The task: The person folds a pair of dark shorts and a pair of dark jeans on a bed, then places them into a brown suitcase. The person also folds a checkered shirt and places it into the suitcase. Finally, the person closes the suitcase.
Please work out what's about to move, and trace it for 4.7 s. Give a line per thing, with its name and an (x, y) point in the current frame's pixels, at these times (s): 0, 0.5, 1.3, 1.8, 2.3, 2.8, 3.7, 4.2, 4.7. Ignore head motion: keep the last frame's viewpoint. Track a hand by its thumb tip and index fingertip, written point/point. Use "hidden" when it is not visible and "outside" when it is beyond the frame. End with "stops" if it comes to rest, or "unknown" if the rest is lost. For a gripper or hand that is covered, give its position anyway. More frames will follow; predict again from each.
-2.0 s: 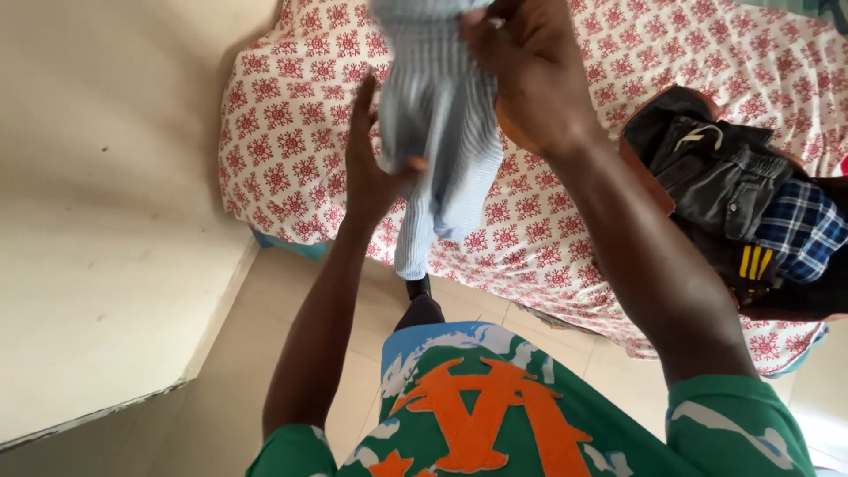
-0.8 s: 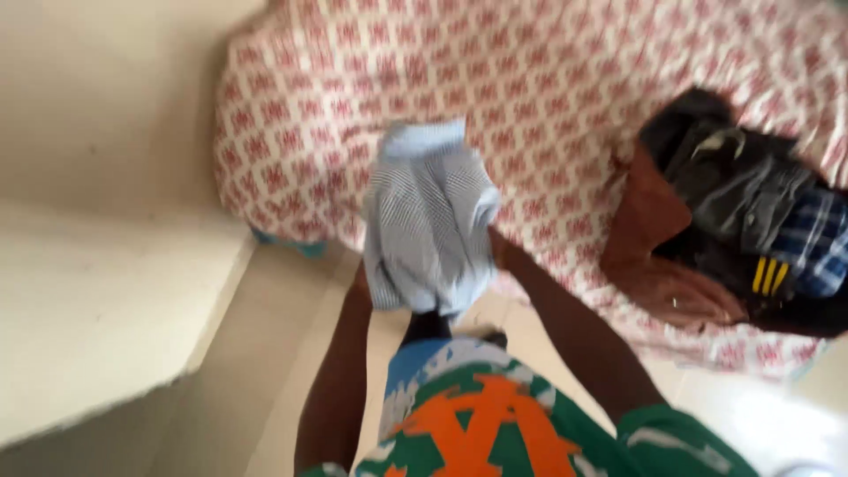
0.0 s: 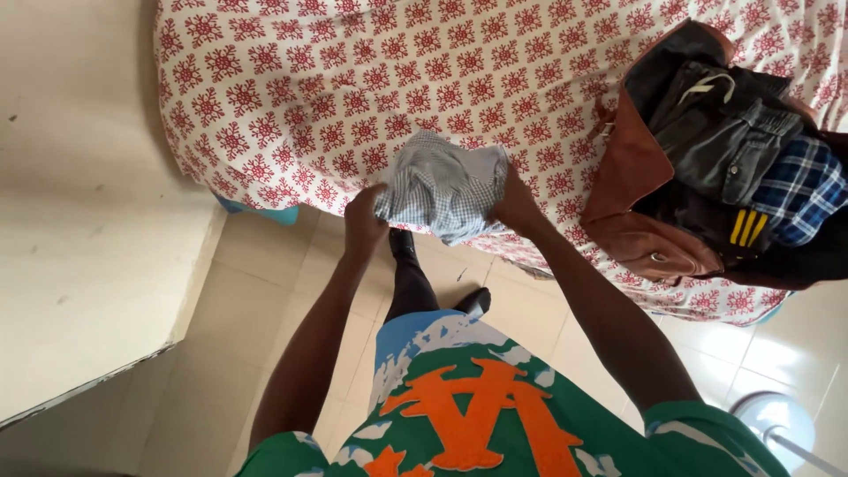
light blue checkered shirt: (444, 188) (439, 220) (453, 175) (460, 167) (474, 169) (431, 78) (469, 106) (484, 150) (463, 152)
left hand: (384, 214)/(380, 179) (394, 202)/(387, 195) (444, 136)/(438, 156) (440, 173)/(458, 155) (424, 188)/(422, 124) (447, 115)/(435, 83) (446, 150)/(449, 127) (441, 206)/(444, 156) (439, 144)/(464, 139)
right hand: (488, 216)/(516, 155) (495, 234)/(478, 190) (467, 161)/(470, 118) (474, 134)/(467, 88) (492, 121)/(469, 79) (450, 156)/(495, 107) (527, 149)/(471, 148) (527, 164)/(486, 164) (514, 170)/(486, 168)

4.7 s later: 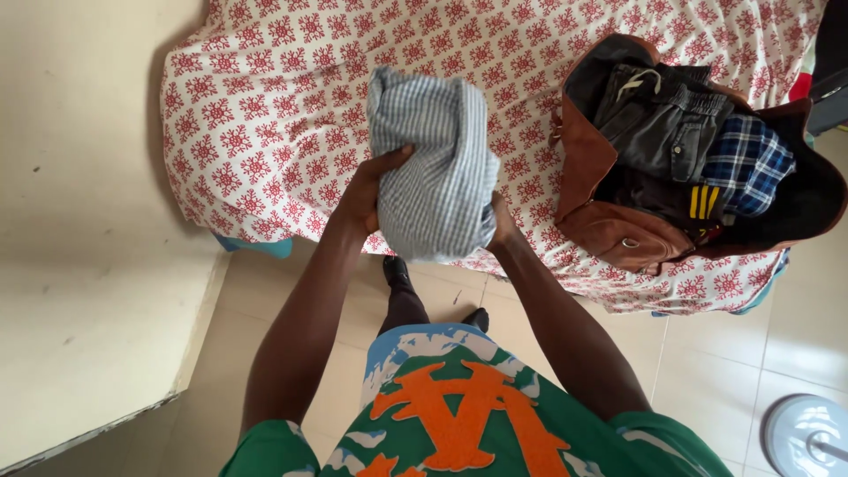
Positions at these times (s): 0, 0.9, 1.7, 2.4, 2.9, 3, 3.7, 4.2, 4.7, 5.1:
light blue checkered shirt: (433, 166) (447, 160) (482, 177) (508, 191) (498, 200) (507, 200) (633, 215) (768, 256) (753, 273) (718, 265)
left hand: (406, 154)/(429, 151) (420, 184)/(424, 175) (363, 164)/(330, 156) (471, 163)/(503, 169) (483, 161)/(514, 167) (494, 161)/(523, 169) (630, 213)/(627, 200) (761, 261)/(761, 244) (639, 239)/(623, 231) (647, 254)/(614, 227)
right hand: (483, 180)/(459, 183) (484, 176)/(472, 164) (509, 192)/(534, 160) (546, 187)/(519, 181) (537, 193)/(546, 188) (546, 188)/(578, 187) (620, 238)/(647, 233) (761, 279)/(787, 277) (750, 290)/(748, 270) (715, 281)/(719, 270)

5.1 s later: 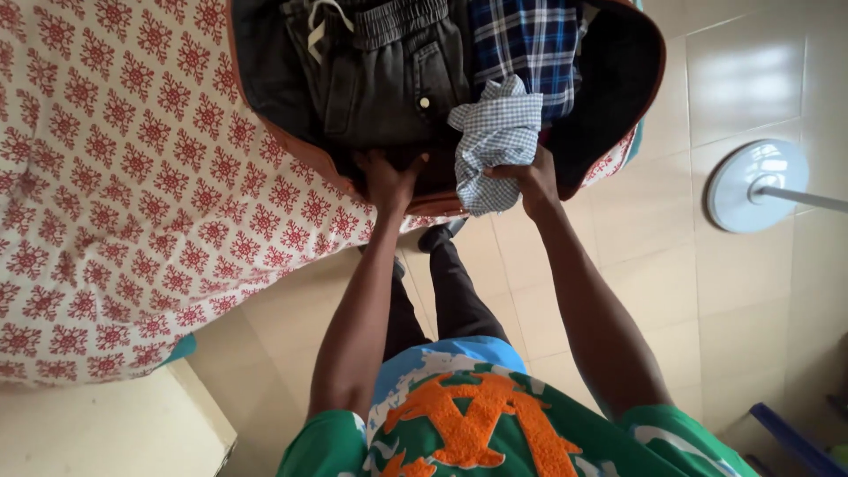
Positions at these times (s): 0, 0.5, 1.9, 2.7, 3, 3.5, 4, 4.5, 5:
light blue checkered shirt: (494, 146) (493, 139) (563, 143) (564, 134) (544, 151) (538, 148) (528, 146) (556, 141) (547, 170)
brown leather suitcase bag: (437, 86) (437, 86) (437, 86) (433, 77) (430, 73) (436, 74) (438, 69) (448, 63) (442, 61)
left hand: (427, 158)/(377, 143) (412, 162)/(388, 152) (526, 160)/(546, 134) (562, 188)/(572, 117) (517, 154)/(534, 140) (542, 190)/(562, 153) (524, 190)/(526, 153) (574, 169)/(560, 154) (549, 146)/(539, 153)
right hand: (496, 175)/(500, 146) (495, 169)/(494, 142) (592, 165)/(604, 150) (610, 153)/(620, 164) (599, 155)/(610, 163) (609, 156)/(613, 160) (605, 155)/(611, 163) (602, 164)/(604, 166) (562, 193)/(566, 185)

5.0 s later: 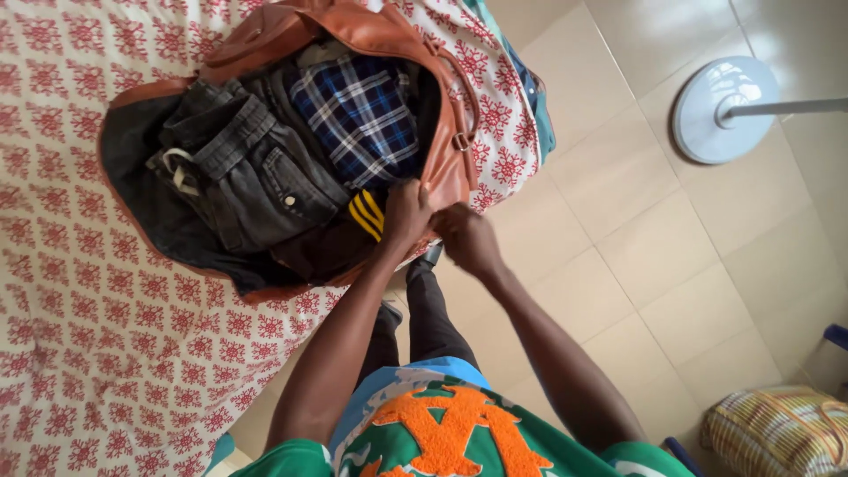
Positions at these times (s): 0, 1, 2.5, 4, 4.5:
light blue checkered shirt: (426, 214) (425, 282) stops
brown leather suitcase bag: (298, 152) (321, 191) (288, 229) (257, 258) (257, 258)
left hand: (424, 185)/(419, 193) (411, 198)/(420, 152) (233, 204)/(231, 236) (173, 167)/(167, 166) (200, 195)/(189, 198)
right hand: (437, 227)/(437, 219) (409, 179)/(422, 182) (321, 132)/(350, 100) (319, 169)/(315, 165) (305, 205)/(309, 196)

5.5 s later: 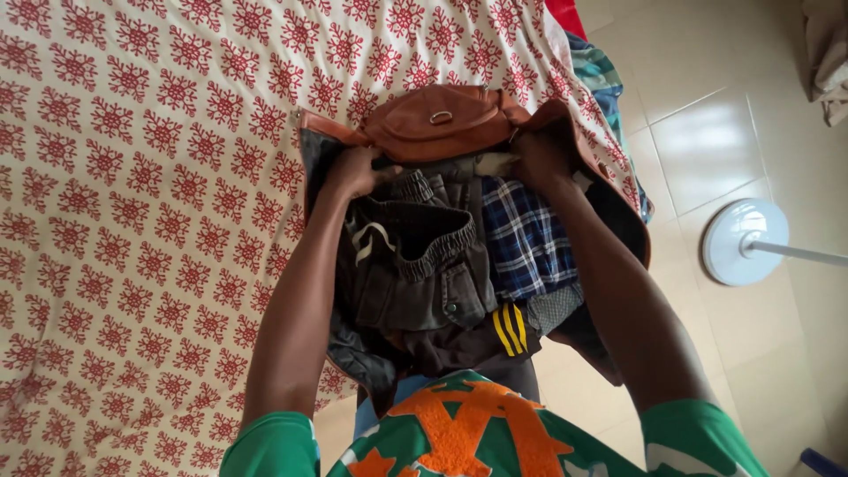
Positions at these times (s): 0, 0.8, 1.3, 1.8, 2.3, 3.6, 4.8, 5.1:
brown leather suitcase bag: (464, 238) (461, 241) (450, 244) (446, 248) (453, 289) (465, 265) (463, 260) (457, 264)
left hand: (400, 171)/(385, 152) (392, 159)/(381, 147) (399, 143)/(384, 145) (392, 154)/(376, 151) (478, 293)/(451, 250) (540, 158)/(523, 151) (510, 137)/(510, 146) (508, 145)/(506, 149)
right hand: (505, 166)/(513, 153) (506, 156)/(506, 142) (506, 155)/(506, 142) (510, 164)/(514, 142) (483, 290)/(504, 245) (559, 154)/(570, 152) (526, 153)/(510, 151) (514, 166)/(507, 150)

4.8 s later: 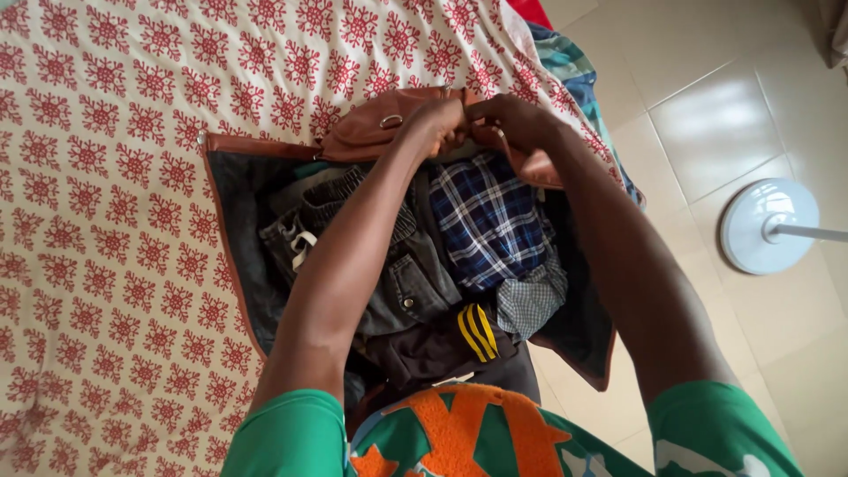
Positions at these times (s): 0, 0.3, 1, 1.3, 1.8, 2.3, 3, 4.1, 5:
brown leather suitcase bag: (417, 241) (410, 245) (409, 251) (411, 257) (427, 265) (440, 264) (441, 266) (442, 267) (429, 270)
left hand: (463, 117)/(464, 126) (460, 125)/(459, 129) (418, 170)/(417, 178) (421, 173)/(407, 194) (409, 162)/(407, 179) (286, 189)/(281, 208) (344, 209)/(329, 250) (306, 220)/(297, 252) (351, 169)/(355, 150)
right hand: (475, 130)/(459, 129) (463, 144)/(456, 128) (458, 119)/(457, 113) (458, 128)/(461, 116) (415, 152)/(412, 125) (336, 232)/(328, 209) (357, 149)/(363, 146) (365, 161)/(375, 155) (383, 165)/(376, 172)

